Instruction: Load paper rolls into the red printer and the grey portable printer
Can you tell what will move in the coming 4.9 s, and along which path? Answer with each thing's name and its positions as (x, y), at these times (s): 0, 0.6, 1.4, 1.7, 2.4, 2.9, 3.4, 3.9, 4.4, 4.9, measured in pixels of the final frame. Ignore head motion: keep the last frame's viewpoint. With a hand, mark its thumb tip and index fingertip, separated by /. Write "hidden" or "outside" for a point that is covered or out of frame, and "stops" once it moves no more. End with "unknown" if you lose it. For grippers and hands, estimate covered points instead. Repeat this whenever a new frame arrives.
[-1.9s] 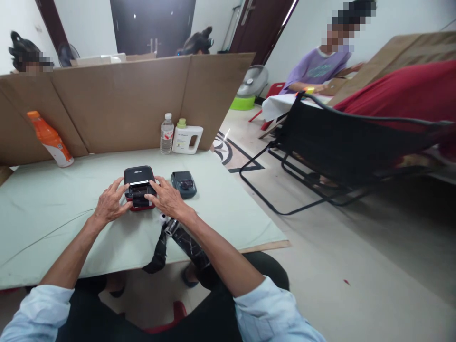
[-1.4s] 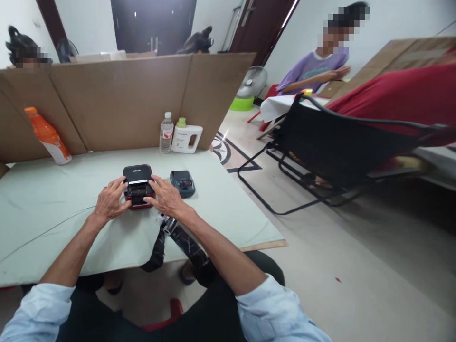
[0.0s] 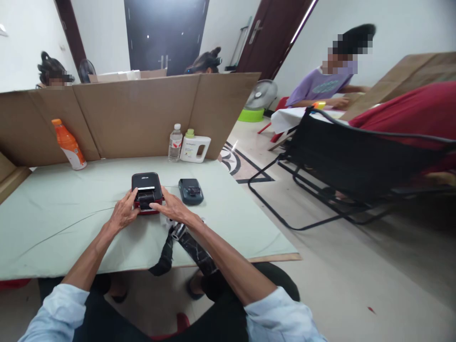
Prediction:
red and black printer: (147, 193) (99, 199) (103, 198) stops
grey portable printer: (191, 191) (191, 191) (191, 191) (191, 187) (159, 194) (158, 197) stops
left hand: (137, 207)/(138, 188) (92, 216)/(89, 197) (150, 204)/(154, 192) (187, 202)/(185, 187) (157, 207)/(154, 193) (154, 210)/(150, 196) stops
right hand: (151, 205)/(153, 186) (99, 217)/(107, 192) (200, 181)/(200, 177) (198, 187)/(199, 191) (167, 196)/(171, 203) (175, 203)/(168, 199) (172, 199)/(168, 199) (172, 199)/(168, 199) (174, 202)/(168, 199) (171, 208)/(163, 199)

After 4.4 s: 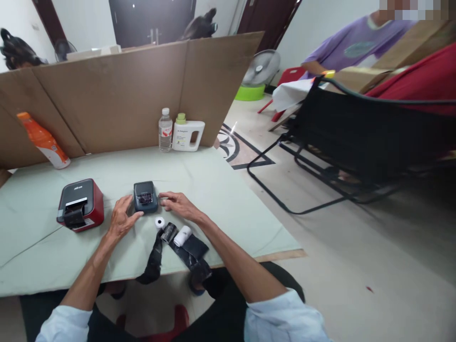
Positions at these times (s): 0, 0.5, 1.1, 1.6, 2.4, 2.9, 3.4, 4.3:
left hand: (141, 211)/(136, 197) (141, 212)/(137, 199) (139, 212)/(133, 201) (141, 215)/(135, 199) (132, 195)/(133, 190) (133, 195)/(134, 184) (132, 196)/(134, 183) (133, 194)/(131, 181)
right hand: (161, 202)/(156, 197) (158, 209)/(150, 198) (157, 211)/(149, 199) (157, 211)/(150, 199) (154, 210)/(149, 199) (153, 210)/(151, 204) (153, 209)/(156, 206) (152, 210)/(155, 206)

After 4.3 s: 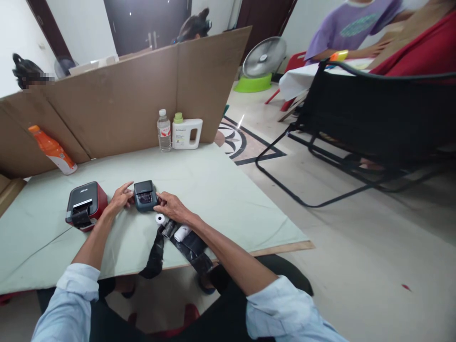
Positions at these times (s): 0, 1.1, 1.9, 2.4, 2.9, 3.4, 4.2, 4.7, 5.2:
grey portable printer: (145, 196) (147, 192) (151, 191) (163, 185) stops
thin dark paper roll: hidden (146, 194) (143, 182) (188, 195) (188, 197) (192, 192) (191, 209) (191, 206) (191, 205)
left hand: (135, 194)/(133, 183) (134, 185)/(133, 177) (138, 177)/(141, 181) (185, 190)/(182, 195) (183, 200)/(181, 198) (187, 201)/(193, 196) (173, 206)/(183, 201) (151, 214)/(160, 216) (157, 220)/(164, 215)
right hand: (154, 208)/(157, 205) (155, 208)/(156, 204) (158, 200)/(157, 188) (194, 186)/(188, 176) (194, 196)/(196, 198) (196, 187)/(195, 191) (193, 198)/(193, 199) (189, 213)/(187, 211) (184, 213)/(184, 210)

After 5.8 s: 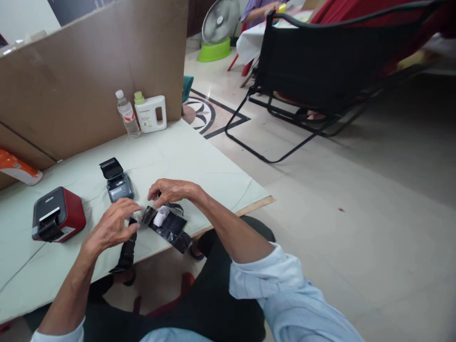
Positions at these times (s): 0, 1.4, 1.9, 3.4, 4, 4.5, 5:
white paper roll with short dark tail: (162, 216) (160, 213) (168, 207) (144, 194) (141, 186) stops
wide black paper strip: (170, 233) (163, 236) (157, 231) stops
left hand: (135, 223)/(143, 211) (148, 216)/(153, 212) (161, 211)/(170, 209) (144, 200)/(141, 189) (142, 195)/(141, 175) (137, 197)/(146, 174) (136, 197)/(149, 172)
right hand: (155, 210)/(149, 204) (167, 202)/(157, 198) (161, 201)/(157, 196) (142, 186)/(148, 193) (143, 178)/(142, 183) (139, 189)/(139, 188) (139, 190)/(142, 188)

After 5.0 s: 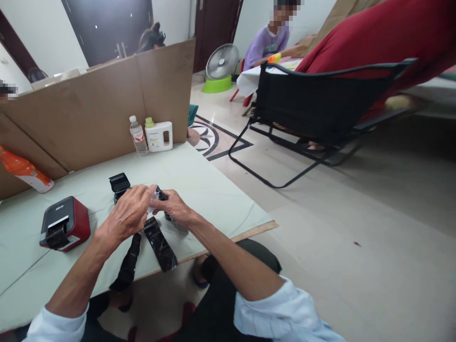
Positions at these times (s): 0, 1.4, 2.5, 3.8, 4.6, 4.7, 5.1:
white paper roll with short dark tail: (152, 201) (152, 204) (145, 201) (124, 200) stops
left hand: (144, 210)/(158, 187) (147, 213)/(159, 188) (145, 204)/(149, 194) (118, 204)/(121, 199) (117, 203)/(122, 197) (117, 203)/(122, 198) (119, 199)/(122, 199)
right hand: (148, 203)/(150, 202) (153, 205)/(152, 205) (144, 210)/(151, 209) (132, 207)/(127, 210) stops

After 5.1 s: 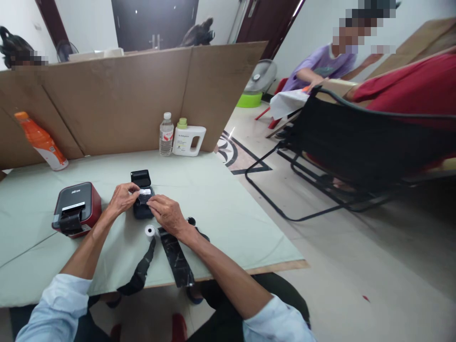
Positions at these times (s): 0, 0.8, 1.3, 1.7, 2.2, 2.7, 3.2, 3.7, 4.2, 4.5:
grey portable printer: (142, 200) (142, 200) (142, 200) (143, 200) (141, 202) (143, 200) (142, 199) (166, 185) (177, 191) (179, 193)
left hand: (138, 192)/(140, 193) (140, 194)/(143, 192) (133, 189)/(135, 180) (133, 189)/(136, 177) (140, 216)/(138, 194) (140, 217)/(138, 196) (137, 214)/(134, 186) (159, 201)/(159, 173) (165, 204)/(165, 183) (159, 227)/(157, 216)
right hand: (150, 206)/(144, 207) (150, 206)/(144, 207) (149, 208)/(144, 209) (148, 210)/(144, 212) (147, 210)/(144, 202) (145, 218)/(148, 194) (144, 214)/(148, 189) (169, 192)/(168, 177) (186, 190)/(186, 184) (188, 212)/(193, 208)

